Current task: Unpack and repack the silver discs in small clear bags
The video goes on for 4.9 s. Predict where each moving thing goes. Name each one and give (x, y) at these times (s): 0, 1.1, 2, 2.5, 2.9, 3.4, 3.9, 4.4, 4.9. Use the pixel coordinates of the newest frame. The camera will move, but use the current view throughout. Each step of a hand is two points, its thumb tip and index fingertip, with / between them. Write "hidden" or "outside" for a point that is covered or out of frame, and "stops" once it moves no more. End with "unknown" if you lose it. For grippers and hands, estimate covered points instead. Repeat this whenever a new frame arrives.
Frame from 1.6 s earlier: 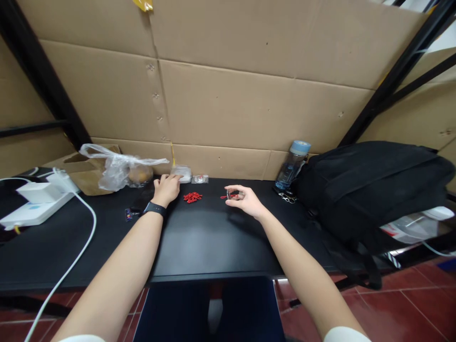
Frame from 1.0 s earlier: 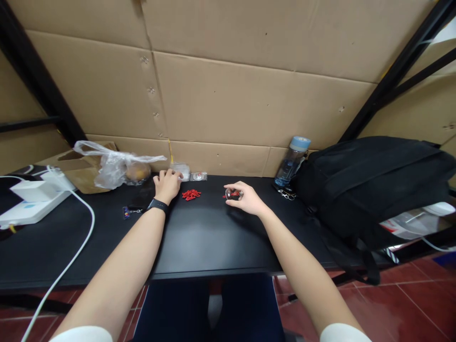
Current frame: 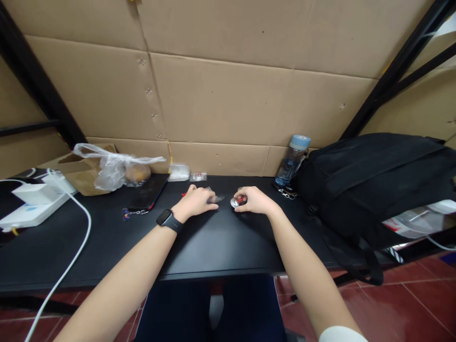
pair of silver discs with red cords: (237, 200) (233, 205) (230, 201) (227, 197) (227, 197) (227, 193) (227, 195) stops
small clear bag: (217, 199) (224, 197) (225, 198) (225, 202) (226, 202) (227, 190) (227, 194) (229, 199) (227, 198)
left hand: (218, 206)/(213, 204) (221, 221)/(234, 218) (220, 220)/(234, 217) unknown
right hand: (237, 211)/(235, 201) (236, 214)/(237, 207) (230, 207)/(236, 202) (229, 199)/(232, 195) (237, 193)/(234, 194) (235, 195)/(235, 196) (236, 196)/(236, 190) (237, 207)/(230, 200) (236, 196)/(233, 191)

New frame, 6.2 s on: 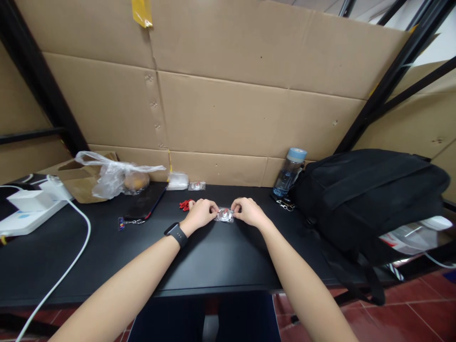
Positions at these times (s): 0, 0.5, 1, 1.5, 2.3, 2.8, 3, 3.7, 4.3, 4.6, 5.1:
pair of silver discs with red cords: (225, 215) (224, 215) (212, 201) (202, 185) (210, 187) stops
small clear bag: (225, 215) (224, 215) (211, 201) (202, 185) (210, 187) stops
silver disc: hidden hidden hidden hidden (240, 202) (238, 197) (226, 193) (219, 196) (222, 199) (223, 198) (219, 205)
red cord loop: hidden hidden hidden hidden (203, 193) (210, 194) (216, 195) (217, 196) (220, 199) (220, 201) (216, 208)
left hand: (216, 213)/(218, 214) (217, 212)/(218, 214) (190, 194)/(193, 194) (193, 202)/(196, 202) (204, 194)/(205, 195) (210, 195)/(210, 196) (214, 194)/(215, 195) (216, 196)/(218, 196) (219, 198)/(219, 197) (220, 199)/(220, 199) (219, 214)/(221, 201)
right hand: (237, 216)/(233, 214) (232, 215)/(230, 213) (223, 207)/(221, 201) (218, 191)/(216, 187) (241, 205)/(239, 198) (237, 203)/(238, 194) (227, 199)/(229, 192) (219, 204)/(220, 193) (223, 201)/(222, 197) (222, 202)/(222, 202) (221, 207)/(221, 208)

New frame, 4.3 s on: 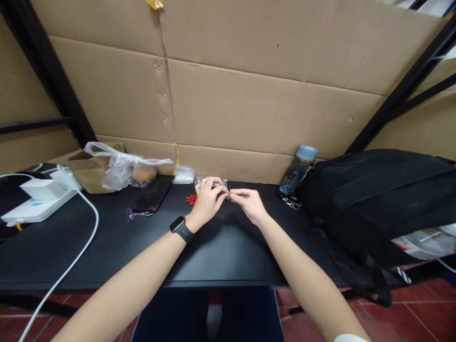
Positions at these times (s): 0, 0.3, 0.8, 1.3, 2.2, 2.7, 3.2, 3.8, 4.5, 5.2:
silver disc: (230, 195) (231, 194) (227, 200) (225, 201) (240, 231) stops
silver disc: hidden hidden hidden hidden hidden (248, 198) (247, 197) (239, 190) (229, 193) (225, 194)
red cord loop: (228, 195) (228, 197) (223, 203) (229, 202) (243, 228) stops
red cord loop: hidden hidden hidden hidden hidden hidden (214, 197) (222, 195) (226, 194) (222, 194)
left hand: (227, 193)/(227, 193) (228, 195)/(228, 195) (227, 210)/(228, 197) (227, 210)/(227, 200) (197, 197)/(200, 196) (204, 195)/(204, 197) (213, 197)/(215, 199) (223, 196)/(223, 197) stops
right hand: (231, 197)/(230, 193) (230, 198)/(230, 198) (229, 203)/(228, 204) (233, 202)/(232, 204) (240, 215)/(238, 212) (248, 204)/(244, 196) (248, 203)/(244, 195) (239, 197)/(239, 187) (228, 203)/(231, 194) (226, 202)/(228, 193)

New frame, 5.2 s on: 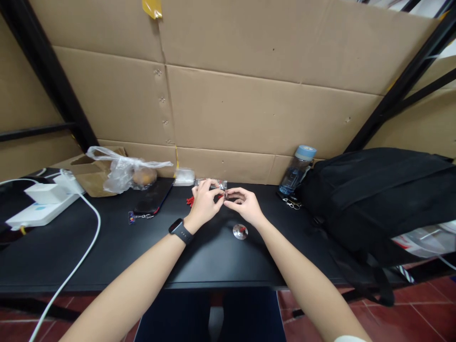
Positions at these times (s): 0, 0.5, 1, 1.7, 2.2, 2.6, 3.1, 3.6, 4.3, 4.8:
silver disc: (240, 232) (240, 232) (240, 232) (240, 232) (240, 232) (239, 229) (233, 195) (229, 195) (229, 195) (234, 194)
silver disc: (225, 196) (226, 196) (228, 198) (226, 214) (225, 217) (221, 216) (222, 196) (227, 195) (227, 194) (233, 194)
red cord loop: (243, 229) (243, 229) (243, 229) (243, 229) (243, 229) (241, 226) (237, 196) (232, 196) (234, 197) (239, 195)
red cord loop: (222, 196) (225, 197) (229, 199) (226, 211) (223, 214) (221, 213) (219, 196) (224, 194) (224, 194) (228, 194)
left hand: (223, 196)/(224, 196) (224, 196)/(225, 197) (225, 196)/(228, 193) (226, 214)/(227, 211) (224, 213)/(230, 210) (222, 211)/(222, 215) (220, 195)/(220, 199) (224, 194)/(226, 194) (224, 194)/(226, 195) (182, 187)/(188, 186)
right hand: (226, 204)/(227, 194) (228, 202)/(229, 197) (231, 200)/(230, 202) (228, 208)/(228, 210) (241, 233)/(236, 226) (242, 229)/(241, 229) (237, 198)/(237, 199) (231, 195)/(231, 194) (227, 205)/(229, 189) (231, 202)/(233, 186)

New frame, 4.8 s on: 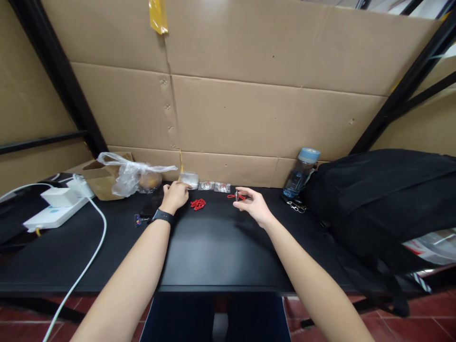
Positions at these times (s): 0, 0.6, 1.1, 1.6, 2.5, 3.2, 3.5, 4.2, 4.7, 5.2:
silver disc: (237, 197) (240, 194) (250, 189) (249, 207) (239, 216) (236, 205) (233, 205) (232, 204) (234, 210) (231, 205)
silver disc: (236, 197) (238, 194) (250, 189) (249, 209) (238, 216) (236, 206) (234, 206) (233, 204) (234, 210) (231, 205)
red cord loop: (242, 198) (244, 195) (255, 191) (252, 204) (241, 213) hidden hidden hidden hidden hidden
red cord loop: (231, 197) (233, 194) (244, 191) hidden hidden hidden hidden hidden hidden hidden
small clear bag: hidden (188, 178) (235, 206) (232, 203) (232, 207) (233, 209) (234, 210) (233, 202) (233, 210) (231, 205)
left hand: (186, 190)/(191, 189) (183, 182)/(190, 176) (231, 210)/(233, 212) (235, 228)/(241, 221) (232, 235)/(244, 227) (228, 232)/(238, 228) (221, 223)/(231, 211) (223, 206)/(222, 201) (228, 212)/(229, 208) (223, 205)/(223, 207)
right hand: (234, 204)/(236, 189) (237, 203)/(239, 187) (247, 197)/(249, 183) (248, 217)/(247, 207) (242, 221)/(240, 216) (236, 206)/(238, 200) (241, 208)/(240, 205) (240, 209)/(242, 204) (238, 218)/(233, 209) (236, 207)/(235, 205)

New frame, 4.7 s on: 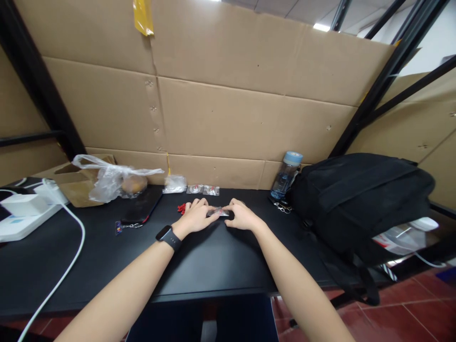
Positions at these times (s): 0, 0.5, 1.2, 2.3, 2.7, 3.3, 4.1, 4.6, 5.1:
silver disc: (222, 213) (218, 208) (233, 190) (226, 190) stops
silver disc: (222, 213) (218, 208) (233, 190) (226, 190) stops
small clear bag: (221, 213) (218, 208) (231, 190) (226, 190) stops
silver disc: (239, 205) (239, 205) (239, 205) (238, 205) (235, 197) (217, 201) stops
red cord loop: hidden hidden hidden hidden (209, 200) (216, 203) stops
left hand: (217, 215)/(218, 211) (212, 208)/(212, 210) (192, 197)/(196, 195) (193, 200)/(194, 201) (209, 201)/(209, 200) (215, 202)/(216, 203) stops
right hand: (226, 221)/(222, 212) (225, 210)/(223, 208) (239, 192)/(239, 190) (239, 210)/(238, 200) (234, 205)/(233, 193) (217, 211)/(221, 200) (217, 211)/(220, 201) (216, 212)/(220, 202) (221, 205)/(221, 208)

